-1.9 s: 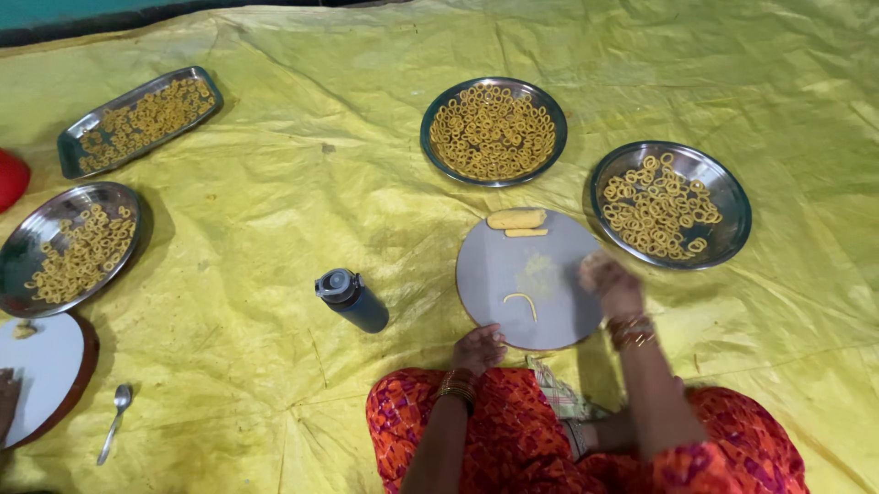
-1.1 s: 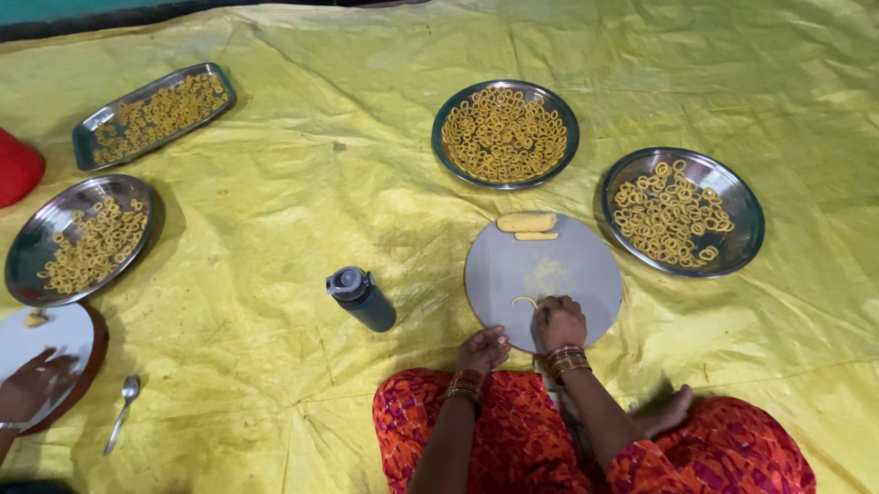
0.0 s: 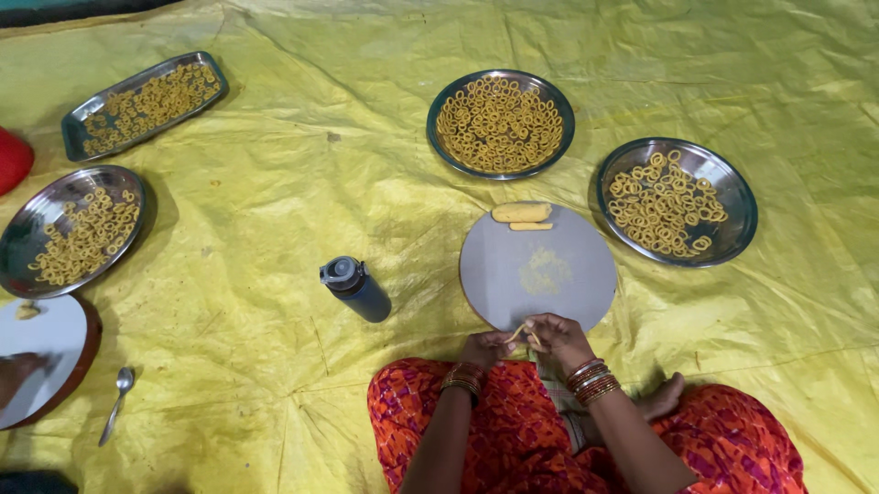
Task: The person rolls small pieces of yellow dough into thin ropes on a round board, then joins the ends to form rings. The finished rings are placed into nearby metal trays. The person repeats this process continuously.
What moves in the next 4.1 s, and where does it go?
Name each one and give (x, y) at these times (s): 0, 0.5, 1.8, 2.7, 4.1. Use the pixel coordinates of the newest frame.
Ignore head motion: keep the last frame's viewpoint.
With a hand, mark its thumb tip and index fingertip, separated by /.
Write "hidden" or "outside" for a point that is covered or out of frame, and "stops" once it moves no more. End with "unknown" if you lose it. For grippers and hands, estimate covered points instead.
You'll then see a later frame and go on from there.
thin yellow dough rope: (522, 329) (524, 336) (505, 341) stops
left hand: (511, 344)/(513, 339) (515, 346)/(518, 334) (500, 332)/(500, 320) (505, 339)/(504, 328) (499, 338)/(500, 317)
right hand: (532, 324)/(526, 323) (541, 326)/(535, 318) (517, 344)/(512, 336) (521, 338)/(516, 331) (515, 336)/(509, 336)

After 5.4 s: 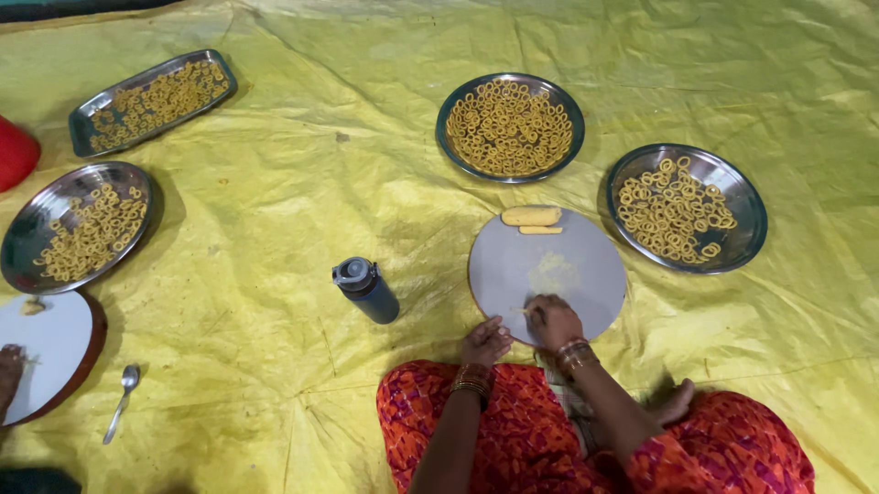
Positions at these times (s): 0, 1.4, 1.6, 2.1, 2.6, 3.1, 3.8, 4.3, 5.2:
thin yellow dough rope: (525, 310) (511, 338) (511, 337) stops
right hand: (532, 313)/(529, 310) (525, 349)/(518, 341) (526, 348)/(520, 342) (525, 346)/(519, 339) (523, 342)/(519, 340) (521, 340)/(516, 338) (528, 341)/(521, 337) stops

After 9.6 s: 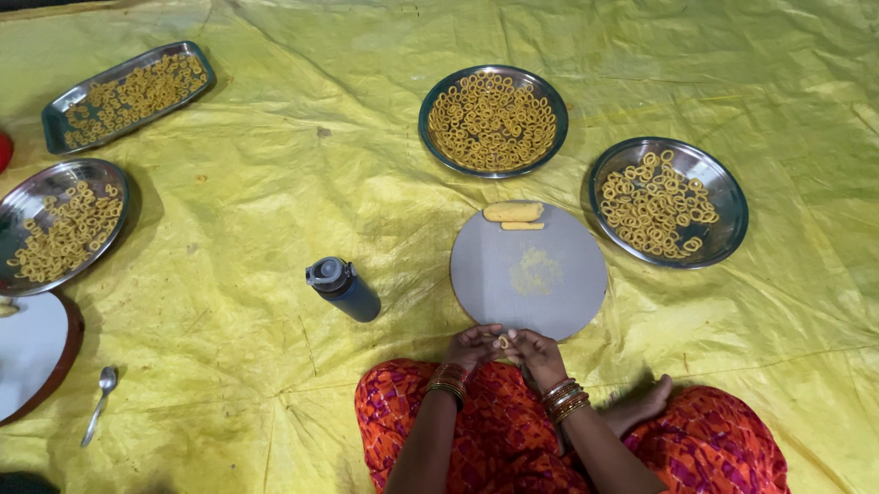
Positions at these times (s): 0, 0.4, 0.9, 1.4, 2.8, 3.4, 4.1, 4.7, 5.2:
short yellow dough roll: (522, 225) (522, 225) (522, 225) (518, 230) (528, 300) (529, 286) (521, 306) (521, 316) (525, 265)
left hand: (496, 343)/(498, 329) (496, 343)/(499, 328) (491, 333)/(490, 315) (489, 314)/(474, 284) (488, 332)/(471, 280) (478, 303)/(470, 284) (485, 299)/(470, 278) (489, 305)/(471, 278) (480, 310)/(471, 279)
right hand: (512, 337)/(505, 340) (517, 338)/(513, 334) (599, 252)/(598, 245) (508, 256)/(522, 229) (511, 302)/(527, 281) (507, 289)/(537, 255) (492, 298)/(503, 262) (492, 308)/(508, 275) (513, 234)/(552, 210)

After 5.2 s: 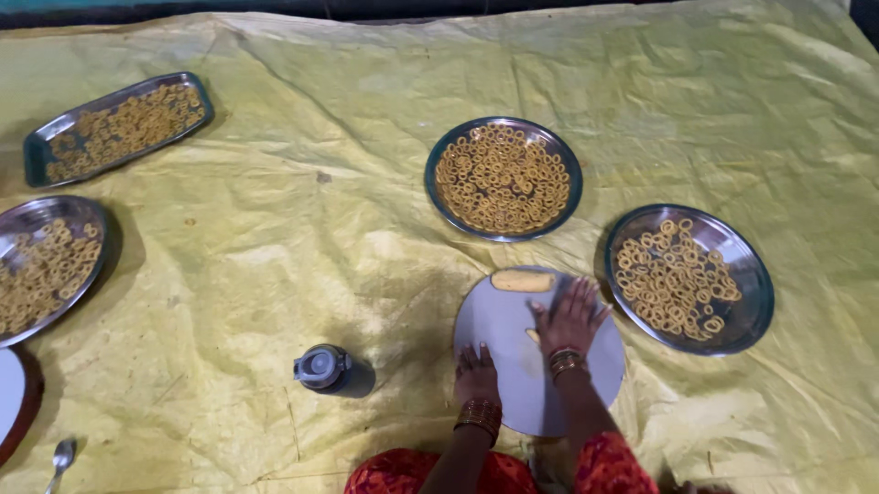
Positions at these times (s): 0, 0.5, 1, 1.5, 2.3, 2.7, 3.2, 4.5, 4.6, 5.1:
short yellow dough roll: (547, 343) (546, 368) (539, 408) (546, 355) (541, 431) (623, 408) (614, 402) (564, 362) (558, 346) (561, 383)
small yellow dough strip: hidden hidden hidden hidden hidden (501, 409) (511, 323) (508, 308) stops
left hand: (488, 377)/(480, 341) (483, 371)/(478, 341) (486, 368)/(478, 339) (481, 368)/(477, 340) (529, 425)/(528, 419) (512, 402)/(513, 408) (499, 344)/(494, 316) (479, 360)/(473, 339) (479, 359)/(472, 338) (482, 366)/(475, 336)
right hand: (533, 304)/(577, 280) (533, 353)/(563, 320) (502, 414)/(535, 372) (537, 332)/(575, 304) (551, 442)/(545, 429) (634, 408)/(622, 398) (612, 410)/(607, 387) (539, 352)/(570, 319) (547, 319)/(587, 293) (534, 394)/(568, 351)

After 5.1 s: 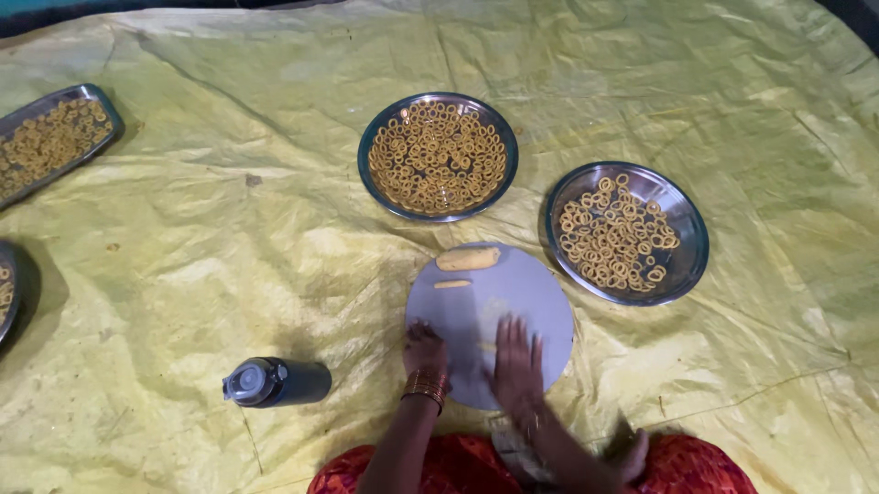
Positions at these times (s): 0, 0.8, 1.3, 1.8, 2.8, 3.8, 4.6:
short yellow dough roll: (503, 350) (505, 370) (497, 365) (494, 344) (501, 367) (487, 314) (488, 308)
right hand: (479, 365)/(507, 318) (454, 389)/(471, 341) (449, 394)/(464, 342) (442, 350)/(466, 305) (453, 392)/(476, 341) (478, 296)/(511, 263) (480, 298)/(514, 264)

